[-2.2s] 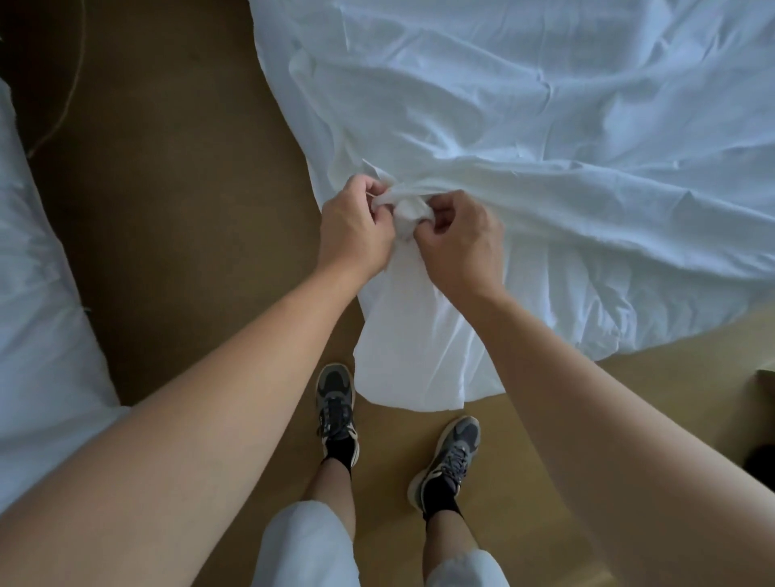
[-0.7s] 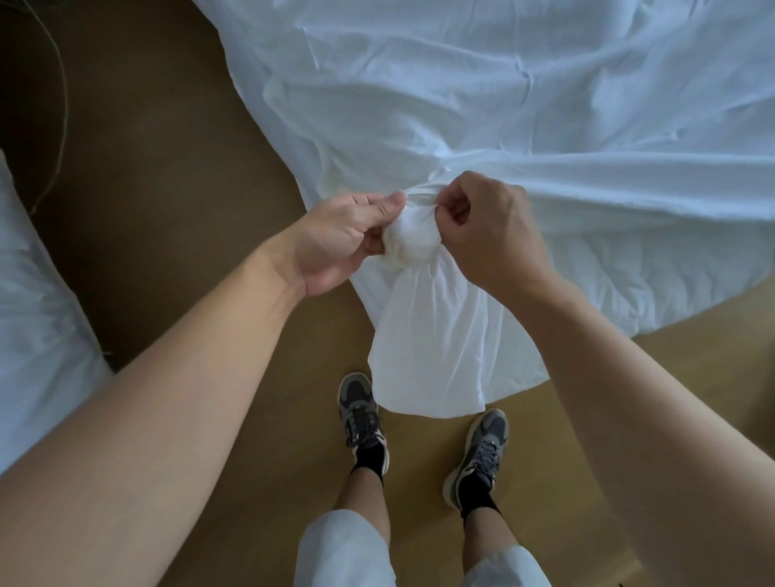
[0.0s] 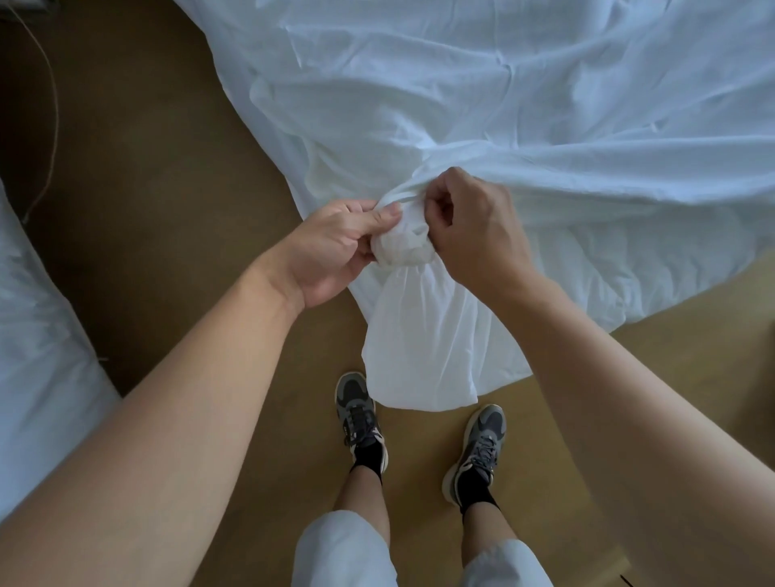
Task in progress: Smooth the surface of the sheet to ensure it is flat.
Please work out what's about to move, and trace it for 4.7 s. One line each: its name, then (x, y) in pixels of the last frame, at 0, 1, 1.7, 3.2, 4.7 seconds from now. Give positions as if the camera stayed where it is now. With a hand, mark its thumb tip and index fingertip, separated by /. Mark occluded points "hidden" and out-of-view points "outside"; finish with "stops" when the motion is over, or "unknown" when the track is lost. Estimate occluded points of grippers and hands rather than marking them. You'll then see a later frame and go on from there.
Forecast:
white duvet with cover: (509, 151) (505, 149) (484, 144) (493, 197) (611, 35)
left hand: (398, 212)/(418, 233) (401, 231)/(413, 232) (399, 267)/(395, 264) (414, 326)/(430, 309) (458, 127)/(479, 118)
right hand: (439, 195)/(443, 205) (399, 248)/(406, 247) (404, 247)/(416, 259) (480, 362)/(452, 381) (481, 269)/(529, 238)

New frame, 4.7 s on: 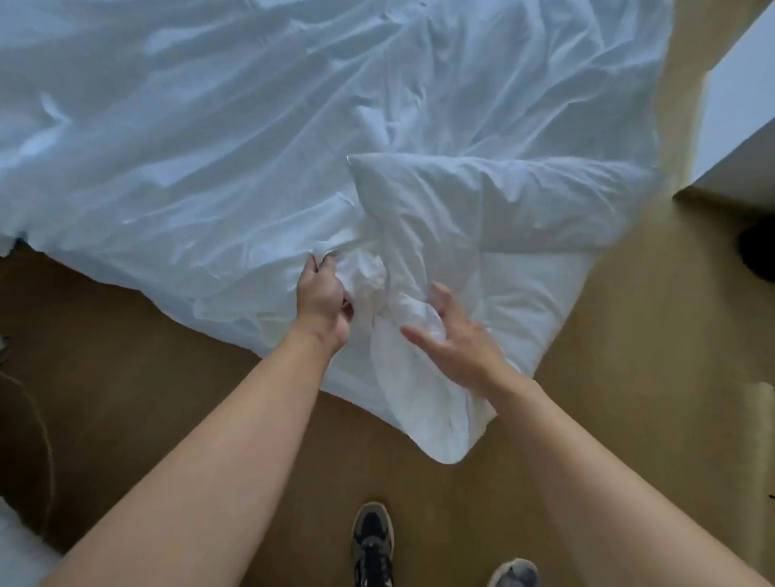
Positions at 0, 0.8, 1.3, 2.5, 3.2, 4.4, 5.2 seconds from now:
white duvet with cover: (375, 169) (372, 176) (352, 184) (379, 200) (383, 203) (408, 219) (393, 268)
left hand: (333, 257)/(342, 244) (356, 264)/(353, 237) (337, 257)/(337, 261) (354, 280)/(355, 272) (367, 313)/(370, 300) (394, 349)/(400, 336) (410, 408)/(376, 401)
right hand: (403, 327)/(423, 287) (370, 191)/(409, 144) (402, 211)/(405, 221) (374, 283)/(367, 279) (373, 298)/(388, 272) (489, 403)/(540, 410) (445, 362)/(451, 369)

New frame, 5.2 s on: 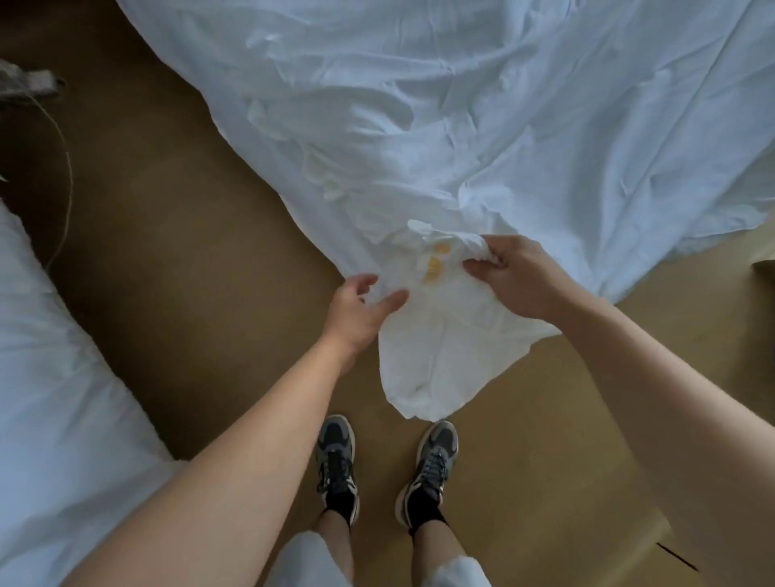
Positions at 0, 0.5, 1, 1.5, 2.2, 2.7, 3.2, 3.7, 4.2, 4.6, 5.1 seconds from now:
white duvet with cover: (466, 145) (484, 142) (523, 134) (526, 137) (520, 139) (503, 135) (511, 147) (532, 148) (528, 175) (543, 163) (537, 164)
left hand: (411, 290)/(380, 276) (473, 292)/(465, 267) (475, 221)/(519, 234) (437, 269)/(449, 280) (447, 266)/(467, 249) (424, 307)/(428, 295) (480, 286)/(475, 312) (497, 301)/(499, 286) (477, 328)/(432, 271) (450, 230)/(432, 214) (433, 195)/(442, 217)
right hand: (467, 262)/(469, 272) (529, 216)/(522, 232) (510, 211)/(525, 237) (461, 315)/(493, 311) (487, 229)/(503, 223) (558, 103)/(549, 125) (515, 160)/(511, 181) (522, 332)/(534, 303) (517, 322)/(536, 310) (534, 263)/(519, 252) (513, 245)/(479, 207)

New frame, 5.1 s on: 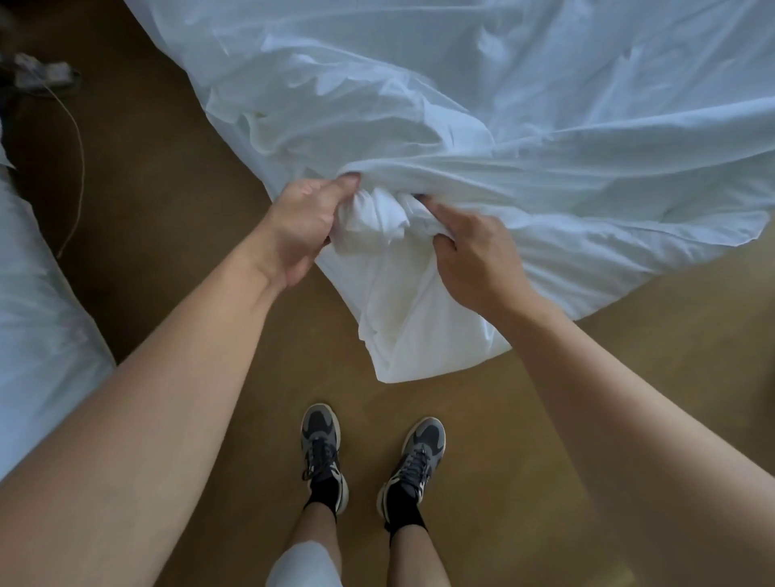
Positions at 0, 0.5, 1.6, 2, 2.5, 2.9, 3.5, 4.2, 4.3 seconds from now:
white duvet with cover: (472, 139) (469, 133) (447, 141) (450, 141) (459, 132) (458, 129) (484, 128) outside outside
left hand: (357, 175)/(374, 200) (363, 151)/(399, 155) (341, 157)/(376, 160) (381, 187)/(385, 184) (395, 249)/(418, 222) (405, 284)/(417, 255) (382, 289)/(389, 276) (346, 65)/(344, 53) outside
right hand: (450, 233)/(412, 190) (419, 255)/(387, 185) (413, 229)/(396, 170) (421, 237)/(412, 247) (407, 253)/(423, 234) (449, 207)/(451, 236) (462, 371)/(458, 364) (482, 244)/(485, 217) (518, 166)/(518, 130)

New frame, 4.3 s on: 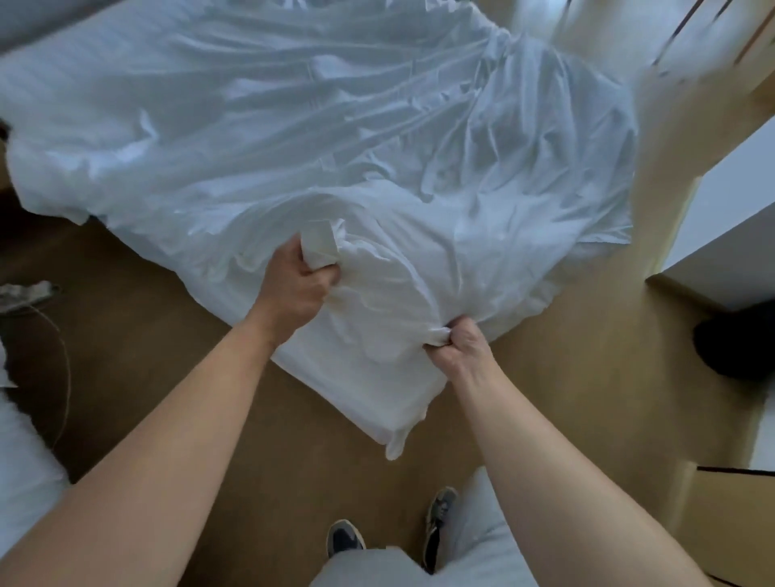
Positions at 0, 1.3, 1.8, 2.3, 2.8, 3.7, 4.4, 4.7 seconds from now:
white duvet with cover: (363, 169) (328, 99) (332, 123) (330, 122) (348, 116) (345, 114) (338, 112) (338, 121)
left hand: (333, 272)/(334, 261) (311, 136)/(305, 133) (310, 125)/(303, 125) (320, 103)/(320, 116) (334, 115)/(330, 117) (326, 124)/(321, 125) (317, 179)/(325, 167) (332, 172)/(312, 155)
right hand: (432, 314)/(427, 295) (333, 121)/(342, 121) (335, 178)/(349, 165) (332, 155)/(344, 138) (355, 153)/(369, 157) (323, 171)/(340, 189) (342, 163)/(358, 140) (348, 179)/(368, 155)

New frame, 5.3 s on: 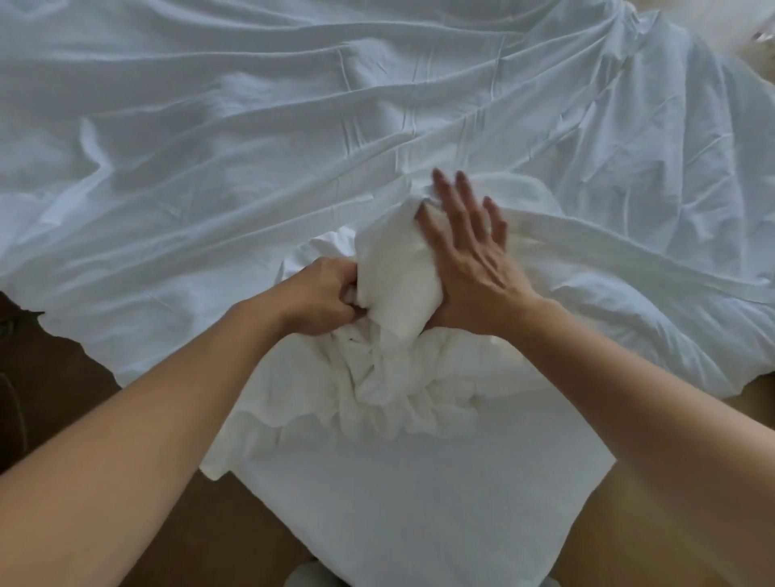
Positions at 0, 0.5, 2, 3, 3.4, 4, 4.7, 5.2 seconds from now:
white duvet with cover: (412, 200) (584, 327) hidden outside outside (754, 97) (607, 111) (740, 70)
left hand: (358, 310)/(376, 297) outside unknown
right hand: (401, 326)/(418, 204) (557, 462)/(528, 407) unknown

